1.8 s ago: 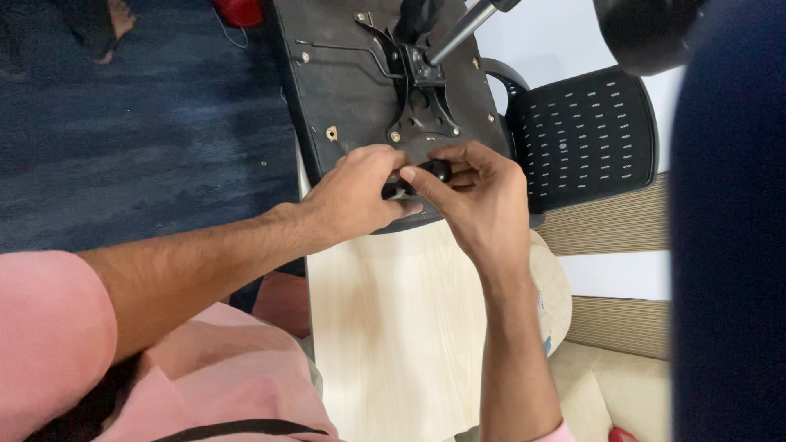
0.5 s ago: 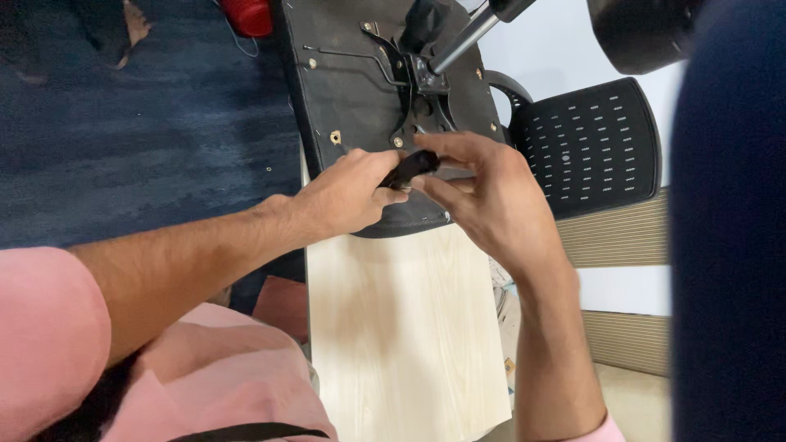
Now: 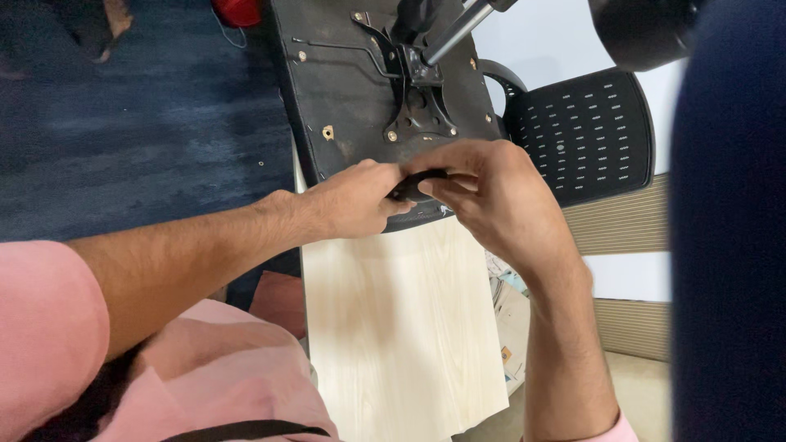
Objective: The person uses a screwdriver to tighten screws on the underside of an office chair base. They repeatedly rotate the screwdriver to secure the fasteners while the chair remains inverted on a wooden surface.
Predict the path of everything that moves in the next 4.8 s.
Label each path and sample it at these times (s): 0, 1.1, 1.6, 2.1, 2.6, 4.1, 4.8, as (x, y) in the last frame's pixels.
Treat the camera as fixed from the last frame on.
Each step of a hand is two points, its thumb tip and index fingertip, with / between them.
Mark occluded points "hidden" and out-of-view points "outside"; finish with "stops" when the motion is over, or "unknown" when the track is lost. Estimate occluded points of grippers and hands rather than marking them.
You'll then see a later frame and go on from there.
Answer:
left hand: (406, 208)/(403, 197) (413, 202)/(405, 184) (412, 205)/(400, 190) (413, 198)/(414, 182) (404, 195)/(408, 183) (410, 202)/(400, 171) (405, 202)/(400, 170)
right hand: (414, 182)/(412, 163) (427, 145)/(446, 179) (421, 183)/(418, 158) (445, 166)/(447, 158) (440, 184)/(434, 156) (421, 161)/(432, 163) (416, 167)/(435, 145)

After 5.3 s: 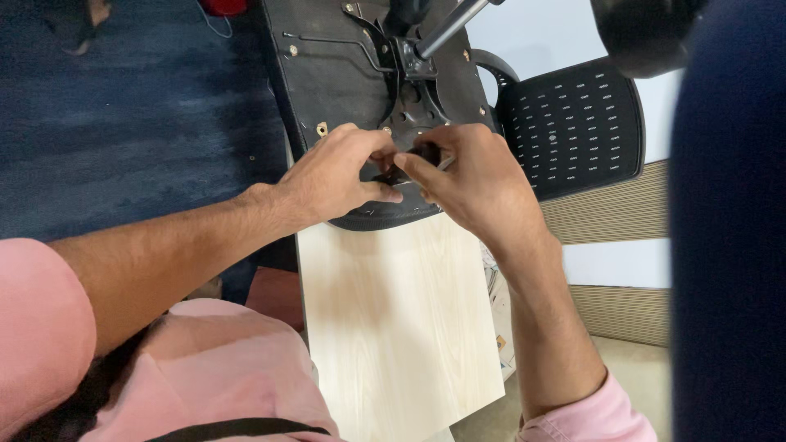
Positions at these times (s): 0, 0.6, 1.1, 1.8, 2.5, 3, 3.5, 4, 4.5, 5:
left hand: (396, 198)/(391, 167) (401, 200)/(391, 172) (402, 206)/(397, 175) (400, 202)/(388, 168) (393, 203)/(385, 171) (400, 201)/(403, 168) (402, 195)/(395, 166) (400, 178)/(401, 161) (401, 182)/(403, 159) (403, 191)/(391, 162)
right hand: (419, 171)/(428, 164) (399, 168)/(418, 138) (422, 179)/(425, 170) (420, 177)/(432, 169) (418, 172)/(439, 158) (420, 176)/(415, 151) (430, 180)/(404, 153) (387, 157)/(390, 110) (404, 149)/(391, 119) (427, 159)/(452, 153)

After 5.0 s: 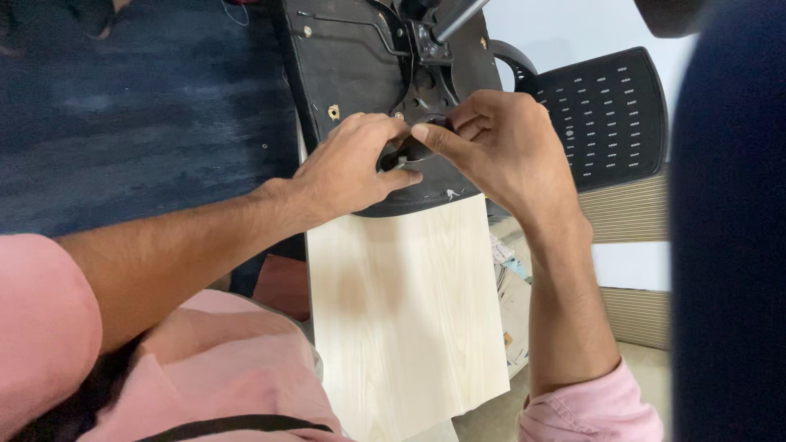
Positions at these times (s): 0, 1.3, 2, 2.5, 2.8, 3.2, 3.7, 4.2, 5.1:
black-handled screwdriver: (404, 150) (411, 150) (409, 154) (416, 150) (414, 150) (412, 148) (414, 158) (403, 168) (408, 167)
left hand: (413, 178)/(401, 148) (417, 168)/(417, 147) (419, 179)/(412, 159) (420, 172)/(418, 154) (423, 171)/(425, 149) (425, 167)/(426, 141) (419, 174)/(424, 153) (368, 202)/(367, 193) (371, 203)/(371, 186)
right hand: (439, 145)/(465, 140) (418, 147)/(420, 103) (423, 158)/(441, 129) (427, 146)/(423, 114) (425, 150)/(422, 115) (430, 149)/(422, 111) (434, 156)/(436, 127) (430, 118)/(457, 170) (446, 131)/(463, 161)

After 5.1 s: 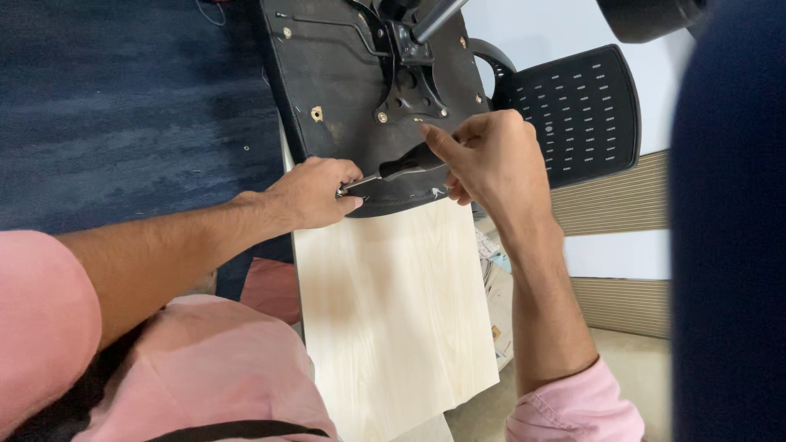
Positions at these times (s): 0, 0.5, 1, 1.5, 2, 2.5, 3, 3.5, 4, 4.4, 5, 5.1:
black-handled screwdriver: (393, 167) (393, 163) (393, 142) (393, 162) (402, 164) (391, 164) (397, 161) (394, 156) (399, 158) (391, 168) (388, 162) (386, 165)
left hand: (358, 203)/(358, 187) (388, 178)/(390, 164) (393, 165)/(383, 155) (414, 186)/(400, 152) (415, 187)/(402, 169) (403, 183)/(400, 164) (397, 178)/(399, 165) (406, 176)/(405, 153) (410, 182)/(407, 160) (406, 194)/(404, 170) (400, 181)/(402, 162) (401, 183)/(398, 164)
right hand: (429, 130)/(447, 160) (409, 150)/(418, 109) (413, 140)/(446, 110) (415, 148)/(433, 141) (412, 124)/(440, 164) (407, 146)/(436, 156) (412, 133)/(435, 150) (413, 142)/(437, 141) (418, 148)/(435, 137) (414, 157)/(442, 179) (409, 148)/(430, 172) (411, 158)/(424, 159)

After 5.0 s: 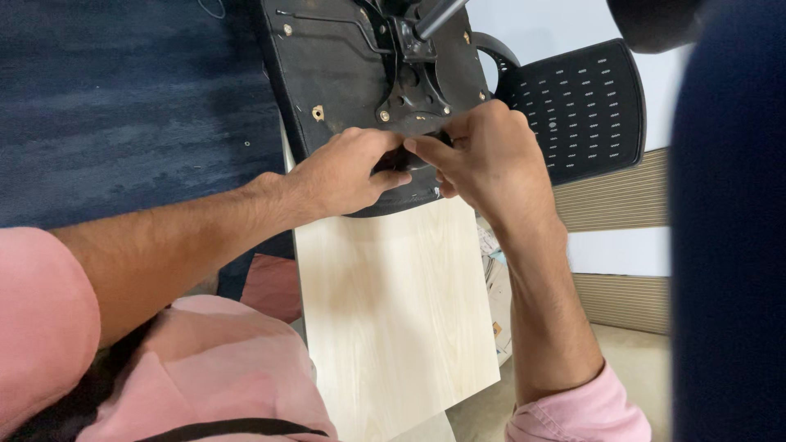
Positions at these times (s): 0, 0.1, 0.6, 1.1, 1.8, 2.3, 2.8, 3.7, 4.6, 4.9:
left hand: (407, 177)/(409, 158) (408, 179)/(405, 161) (406, 181)/(396, 155) (405, 174)/(400, 156) (408, 184)/(401, 164) (407, 183)/(397, 164) (409, 181)/(410, 158) (410, 181)/(399, 145) (405, 182)/(398, 162) (402, 183)/(399, 172)
right hand: (417, 145)/(438, 169) (419, 154)/(432, 155) (422, 144)/(436, 157) (409, 159)/(424, 126) (403, 155)/(413, 141) (401, 150)/(416, 123) (411, 159)/(419, 141) (427, 152)/(407, 118) (411, 140)/(441, 153) (413, 162)/(420, 129)

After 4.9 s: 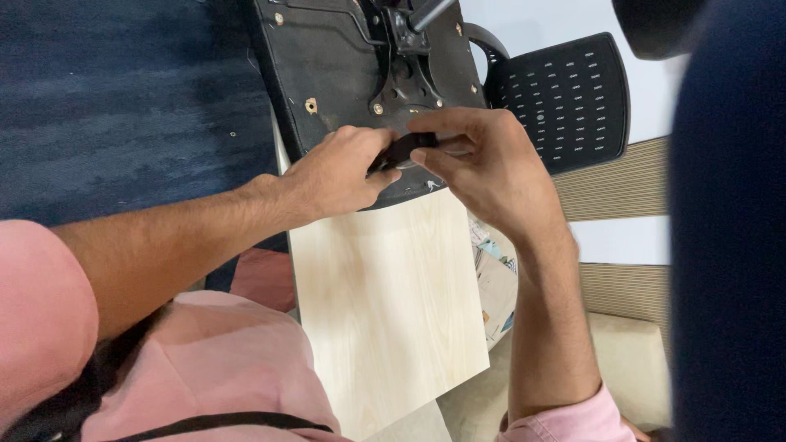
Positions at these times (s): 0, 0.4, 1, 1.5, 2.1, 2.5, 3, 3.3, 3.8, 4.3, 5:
black-handled screwdriver: (391, 156) (394, 169) (405, 165) (402, 160) (394, 157) (394, 158) (394, 157) (392, 150) (390, 149) (385, 153) (394, 151)
left hand: (397, 175)/(393, 164) (400, 191)/(403, 170) (404, 183)/(400, 173) (402, 179)/(399, 165) (359, 198)/(358, 178) (365, 194)/(363, 167) (365, 173)/(358, 176) (367, 173)/(354, 179) (369, 171)/(350, 183) (359, 177)/(350, 181) (350, 192)/(352, 174)
right hand: (410, 154)/(416, 121) (404, 160)/(413, 118) (430, 134)/(438, 151) (416, 162)/(417, 126) (415, 119)/(429, 153) (430, 98)/(446, 178) (431, 168)/(418, 134) (415, 141)/(417, 128) (408, 96)/(427, 163) (390, 111)/(416, 145) (427, 146)/(413, 119)

